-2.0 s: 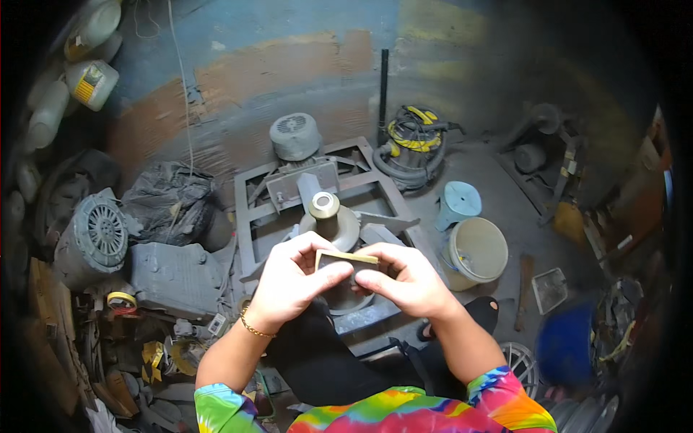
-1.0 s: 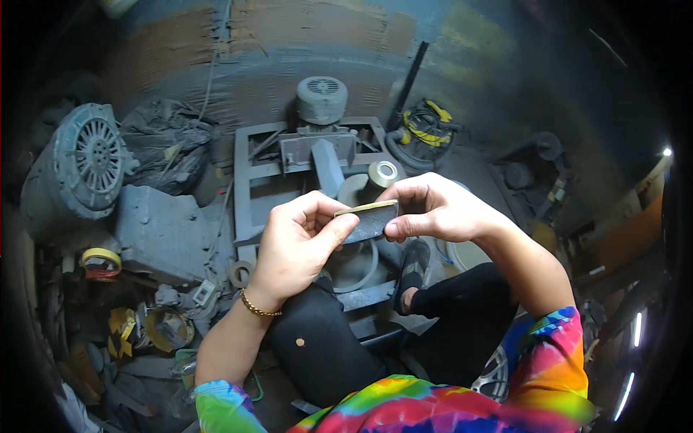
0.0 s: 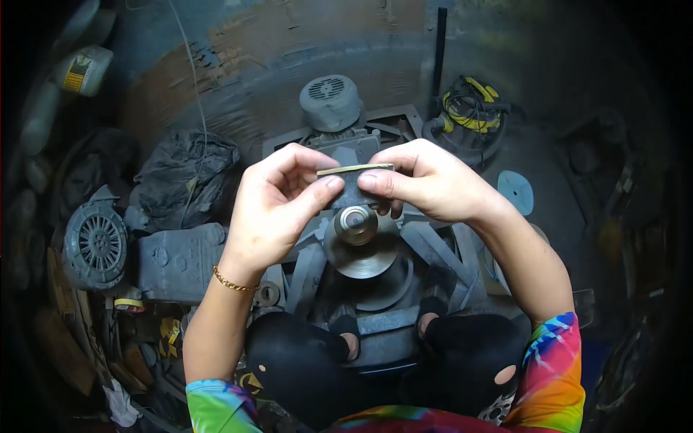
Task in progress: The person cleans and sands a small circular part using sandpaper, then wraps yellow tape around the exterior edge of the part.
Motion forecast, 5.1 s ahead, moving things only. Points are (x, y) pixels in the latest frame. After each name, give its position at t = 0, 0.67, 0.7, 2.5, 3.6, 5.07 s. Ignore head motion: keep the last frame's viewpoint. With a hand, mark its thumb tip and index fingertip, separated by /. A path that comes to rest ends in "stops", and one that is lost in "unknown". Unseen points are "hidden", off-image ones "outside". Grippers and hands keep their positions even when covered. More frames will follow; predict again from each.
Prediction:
folded sandpaper with yellow backing: (355, 172) (360, 200) (358, 200) (356, 200) (349, 196) (347, 200)
left hand: (339, 187)/(336, 173) (354, 209)/(349, 204) (354, 208)/(349, 204) (354, 210)/(347, 208) (352, 204)/(351, 201) (352, 211)/(346, 207)
right hand: (358, 180)/(363, 201) (360, 212)/(369, 211) (360, 212)/(369, 211) unknown

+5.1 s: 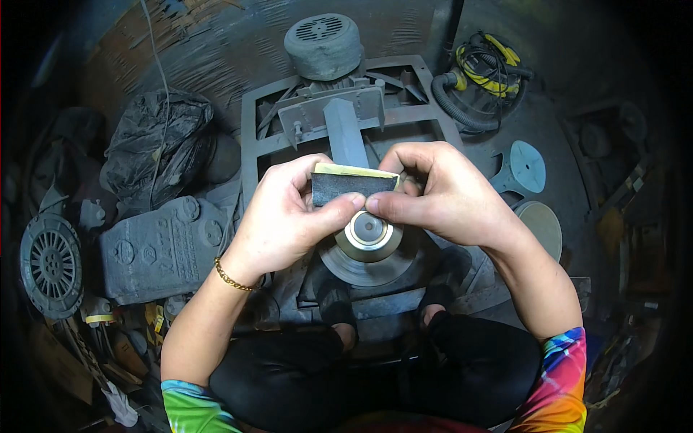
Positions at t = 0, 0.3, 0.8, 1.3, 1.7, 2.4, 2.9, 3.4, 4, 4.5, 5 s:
folded sandpaper with yellow backing: (354, 185) (356, 186) (355, 185) (363, 162) (369, 146) (386, 223) (390, 326) (373, 281) (372, 278) (367, 281) (366, 281)
left hand: (362, 203)/(352, 193) (362, 203)/(352, 194) (363, 203)/(353, 192) (319, 143)/(334, 155) (319, 153)/(328, 160) (333, 260)/(338, 195) (365, 315)/(359, 302) (357, 259)/(325, 264) (356, 252)/(321, 261) (348, 256)/(315, 262) (347, 255)/(319, 260)
right hand: (374, 206)/(381, 199) (374, 206)/(381, 199) (374, 206)/(381, 197) (384, 177)/(386, 180) (384, 173)/(373, 155) (401, 250)/(400, 182) (393, 316)/(394, 292) (380, 261)/(398, 258) (377, 256)/(401, 260) (376, 262)/(399, 265) (374, 262)/(398, 265)

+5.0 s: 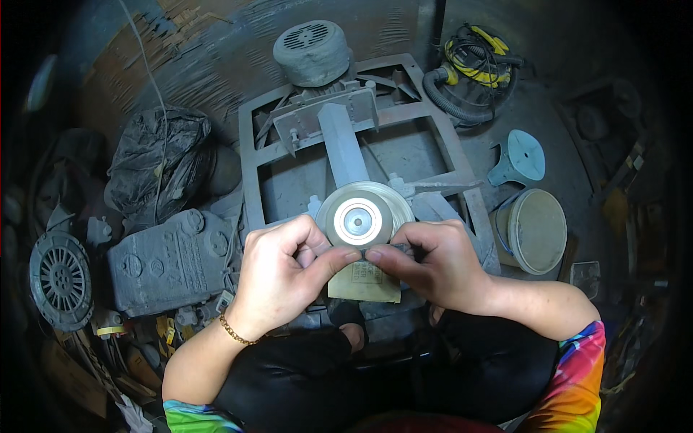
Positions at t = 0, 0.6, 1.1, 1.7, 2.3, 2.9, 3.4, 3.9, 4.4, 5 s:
left hand: (344, 253)/(317, 260) (351, 257)/(316, 261) (352, 258)/(318, 264) (348, 257)/(315, 263) (340, 251)/(315, 259) (355, 249)/(316, 258) (345, 252)/(300, 231) (351, 255)/(301, 206) stops

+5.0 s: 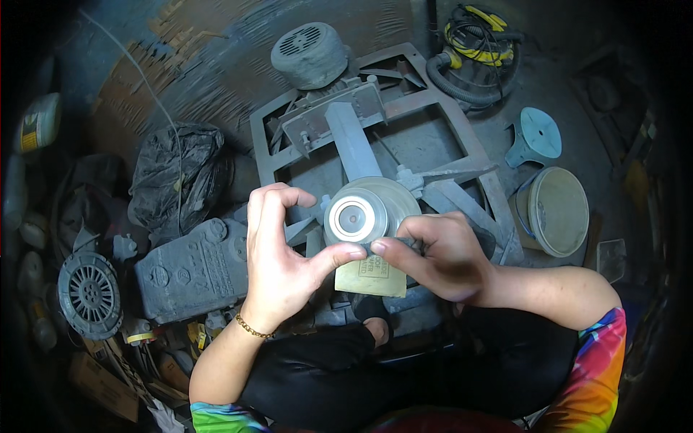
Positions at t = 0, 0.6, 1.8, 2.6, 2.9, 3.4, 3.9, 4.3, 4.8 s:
left hand: (355, 254)/(303, 205) (359, 253)/(307, 203) (359, 254)/(309, 206) (355, 247)/(303, 200) (358, 247)/(306, 202) (359, 251)/(308, 206) (360, 253)/(313, 209) (358, 272)/(322, 244) (355, 261)/(333, 269)
right hand: (376, 251)/(403, 253) (375, 255)/(397, 255) (375, 253)/(395, 253) (371, 249)/(390, 246) (374, 249)/(391, 248) (376, 252)/(392, 249) (381, 250)/(396, 248) (387, 263)/(396, 254) (378, 254)/(387, 246)

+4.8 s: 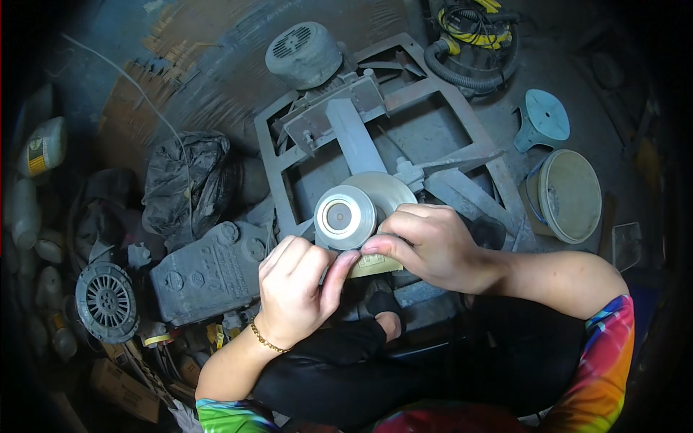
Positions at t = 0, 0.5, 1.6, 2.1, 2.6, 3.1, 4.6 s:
folded sandpaper with yellow backing: (374, 262) (374, 261) (369, 261) (369, 261) (369, 261) (368, 262) (373, 305)
right hand: (373, 250)/(382, 241) (371, 251)/(389, 239) (371, 254)/(391, 243) (371, 253)/(393, 241) (372, 254)/(397, 242) (372, 254)/(395, 242) (401, 317)/(391, 289)

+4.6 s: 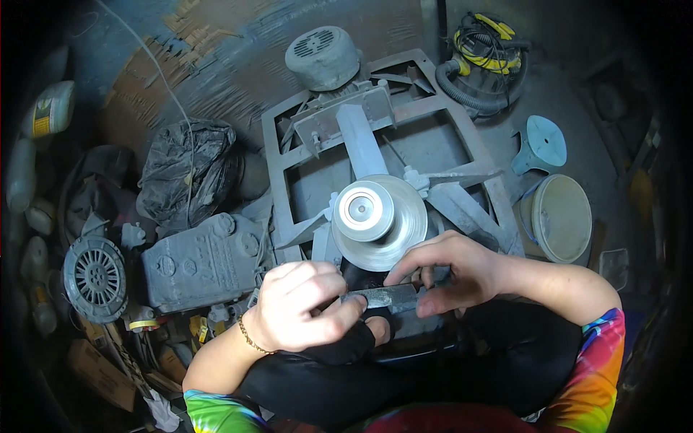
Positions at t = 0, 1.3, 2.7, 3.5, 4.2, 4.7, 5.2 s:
folded sandpaper with yellow backing: (382, 299) (380, 281) (379, 290) (378, 255) (376, 247) stops
left hand: (345, 308)/(360, 302) (371, 306)/(362, 256) (372, 309)/(368, 276) (366, 262)/(353, 256) (355, 249)/(340, 252) stops
right hand: (409, 312)/(399, 285) (420, 288)/(411, 286) (395, 308)/(380, 274) (391, 266)/(402, 248) (384, 247)/(399, 237) stops

